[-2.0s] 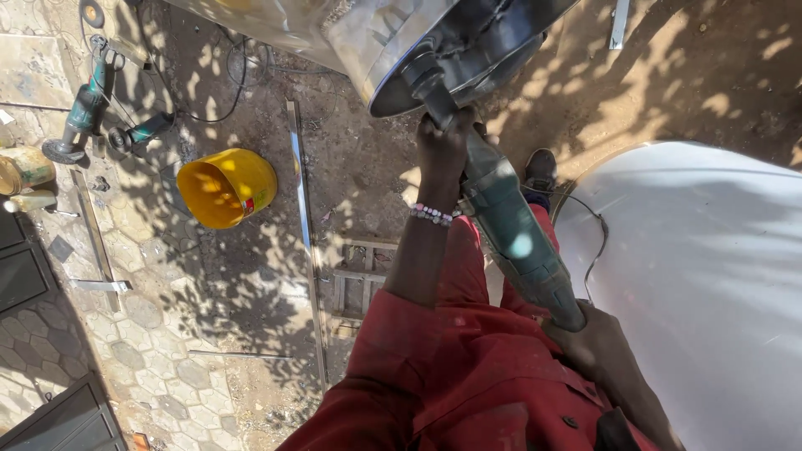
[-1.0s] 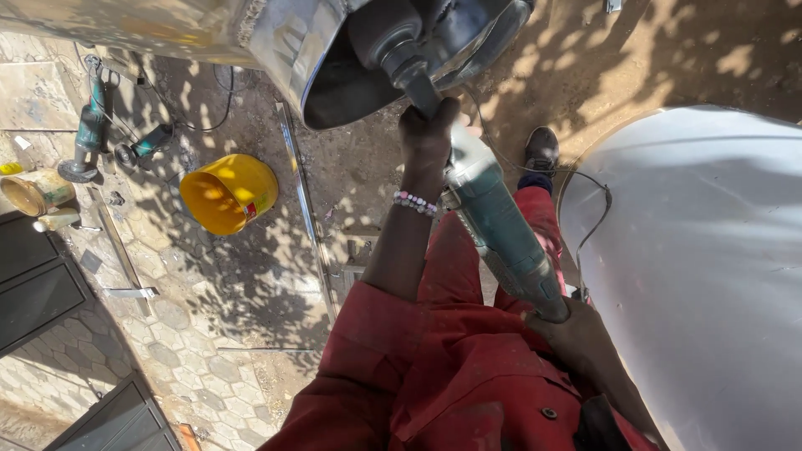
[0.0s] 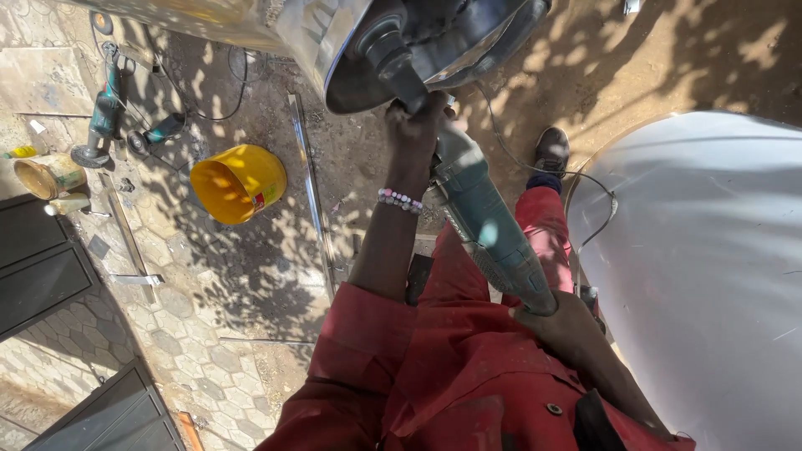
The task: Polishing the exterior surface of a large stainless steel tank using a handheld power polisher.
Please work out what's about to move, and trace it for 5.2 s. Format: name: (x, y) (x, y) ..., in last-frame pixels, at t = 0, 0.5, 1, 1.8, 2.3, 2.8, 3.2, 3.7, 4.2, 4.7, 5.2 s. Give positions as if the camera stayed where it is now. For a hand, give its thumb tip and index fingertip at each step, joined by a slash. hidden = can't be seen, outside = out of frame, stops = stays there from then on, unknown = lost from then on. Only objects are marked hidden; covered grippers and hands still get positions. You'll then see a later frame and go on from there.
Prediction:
green polisher with abrasive flap drum: (466, 188) (513, 182) (498, 185) (567, 166) (551, 183) (540, 201) (585, 191) (554, 188) (487, 221) (560, 177) (534, 186)
left hand: (443, 99)/(448, 111) (500, 81)/(481, 92) (477, 87)/(474, 106) (557, 74)/(556, 83) (541, 104)/(543, 112) (522, 131)/(527, 132) (572, 113)/(571, 112) (537, 116)/(527, 115) (473, 158)/(453, 154) (548, 107)/(537, 107) (525, 117)/(511, 111)
right hand: (513, 312)/(526, 323) (542, 308)/(553, 317) (528, 308)/(539, 316) (589, 303)/(607, 320) (570, 313)/(584, 323) (563, 320)/(580, 333) (605, 306)/(621, 321) (585, 304)/(602, 314) (538, 335)/(555, 333) (588, 304)/(614, 317) (561, 314)/(571, 321)

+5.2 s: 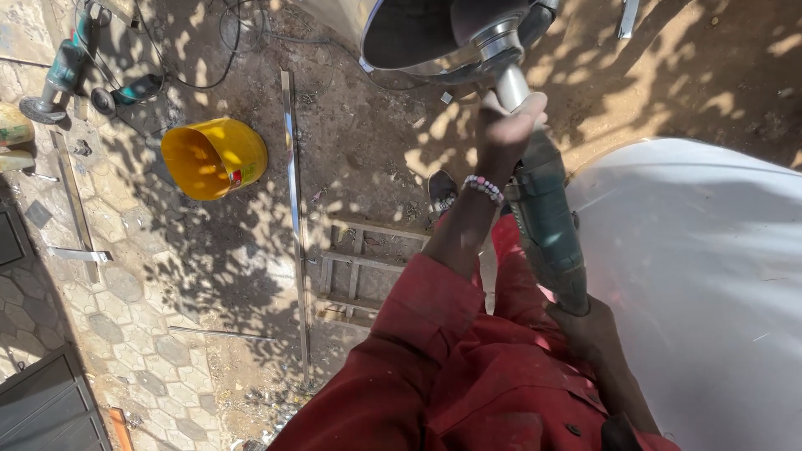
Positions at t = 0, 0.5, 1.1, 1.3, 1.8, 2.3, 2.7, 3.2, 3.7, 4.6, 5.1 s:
green polisher with abrasive flap drum: (539, 175) (495, 199) (494, 173) (558, 134) (593, 145) (608, 140) (645, 134) (545, 185) (461, 272) (289, 360) (142, 210)
left hand: (543, 99)/(525, 96) (482, 115)/(464, 115) (479, 88)/(470, 86) (570, 35)/(577, 64) (592, 49)/(569, 58) (615, 43)/(590, 53) (648, 14)/(626, 17) (534, 106)/(519, 114) (421, 221)/(415, 224) (222, 405)/(225, 405) (95, 228)/(97, 231)
right hand: (550, 307)/(558, 315) (528, 327)/(545, 337) (517, 299)/(538, 311) (557, 270)/(572, 290) (589, 292)/(610, 325) (595, 300)/(604, 325) (631, 305)/(656, 335) (566, 331)/(597, 351) (556, 366)/(573, 347) (548, 186)/(524, 173) (314, 73)/(323, 72)

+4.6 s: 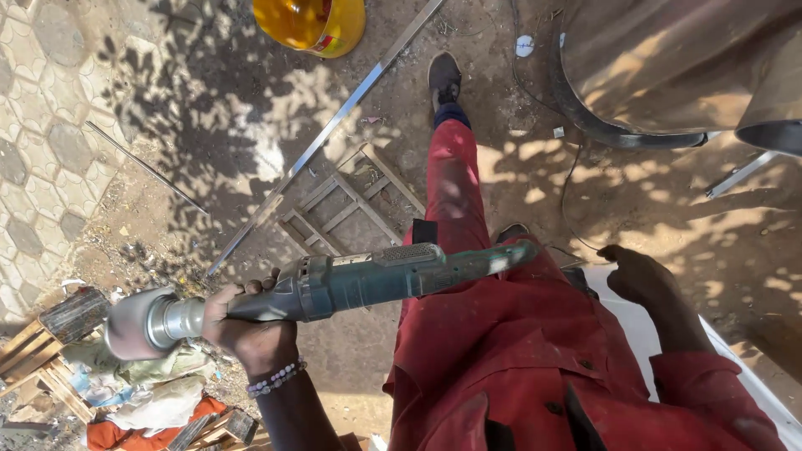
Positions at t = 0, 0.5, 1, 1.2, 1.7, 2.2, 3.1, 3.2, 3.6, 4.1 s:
green polisher with abrasive flap drum: (332, 284) (292, 15) outside outside outside outside outside outside outside outside
left hand: (235, 287)/(238, 290) outside outside outside outside outside outside outside outside outside
right hand: (630, 280)/(604, 252) (533, 30)/(532, 33) outside outside outside outside outside outside outside outside

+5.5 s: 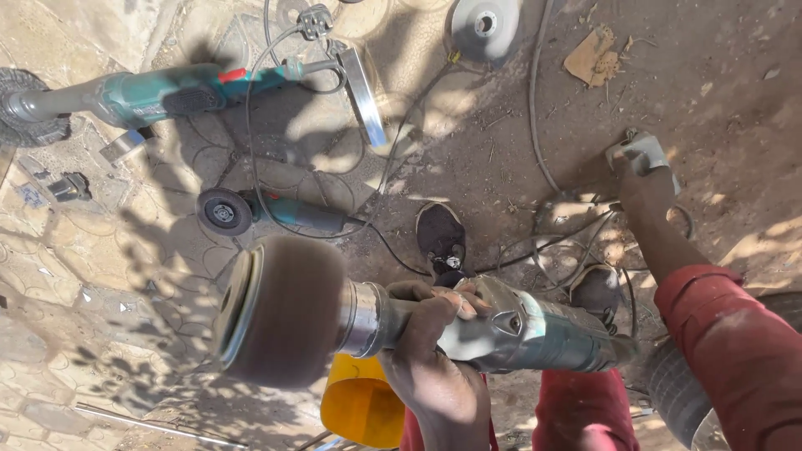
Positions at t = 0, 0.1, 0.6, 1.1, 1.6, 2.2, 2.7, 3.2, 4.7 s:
green polisher with abrasive flap drum: (489, 328) (491, 331) (487, 331) (484, 329) (494, 330) (494, 329) (464, 289) (415, 291) (421, 357)
grey double socket box: (643, 164) (640, 163) (644, 169) (637, 169) (632, 177) (634, 177) (641, 179) (636, 174) (662, 166)
left hand: (448, 304)/(434, 311) (452, 309)/(434, 314) (449, 313)/(434, 315) (454, 313)/(443, 329) (463, 310)/(446, 322) (457, 308)/(439, 318) (389, 303)/(434, 285) (405, 274)/(385, 283) (342, 380)/(341, 390)
right hand: (619, 156)/(626, 159) (617, 156)/(634, 167) (626, 166)/(643, 170) (629, 156)/(644, 171) (624, 173)/(643, 180) (643, 173)/(667, 183) (713, 242)/(721, 243) (619, 179)/(660, 184) (708, 395)/(687, 369)

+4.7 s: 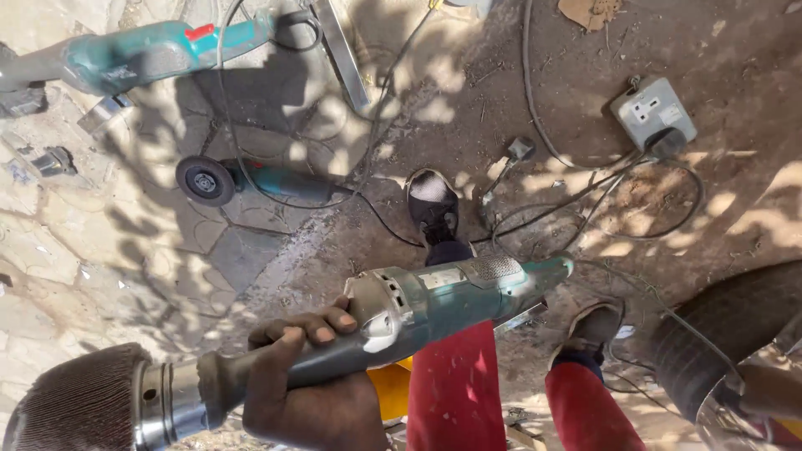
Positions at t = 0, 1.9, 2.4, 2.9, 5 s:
green polisher with abrasive flap drum: (382, 319) (401, 335) (232, 221) (85, 95) hidden
teal Total polisher with dark buffing wheel: (113, 63) (113, 63) (113, 63) (113, 63) (146, 65)
left hand: (296, 343)/(297, 353) (373, 319)/(361, 322) (115, 310)/(131, 303) (33, 246)/(63, 236) (126, 57)/(124, 61)

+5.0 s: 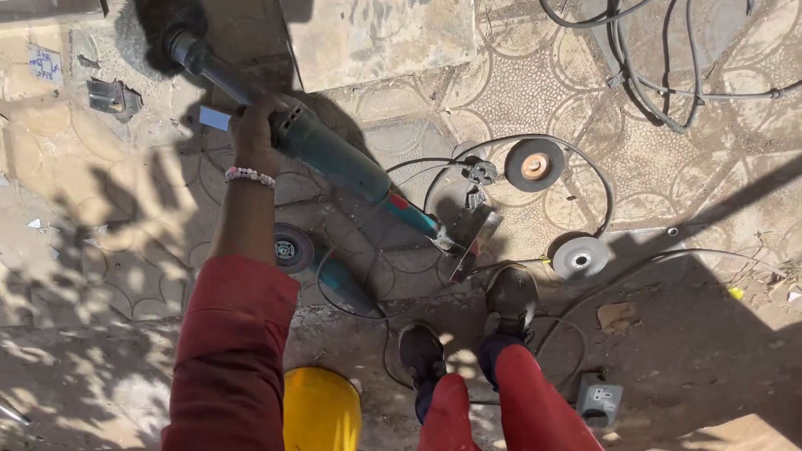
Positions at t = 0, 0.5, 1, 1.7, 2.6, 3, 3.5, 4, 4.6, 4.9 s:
teal Total polisher with dark buffing wheel: (307, 138) (363, 166) (327, 208) outside outside outside outside outside outside outside
left hand: (286, 106)/(280, 106) (342, 119)/(320, 122) (272, 144)/(272, 163) outside outside outside outside outside outside outside

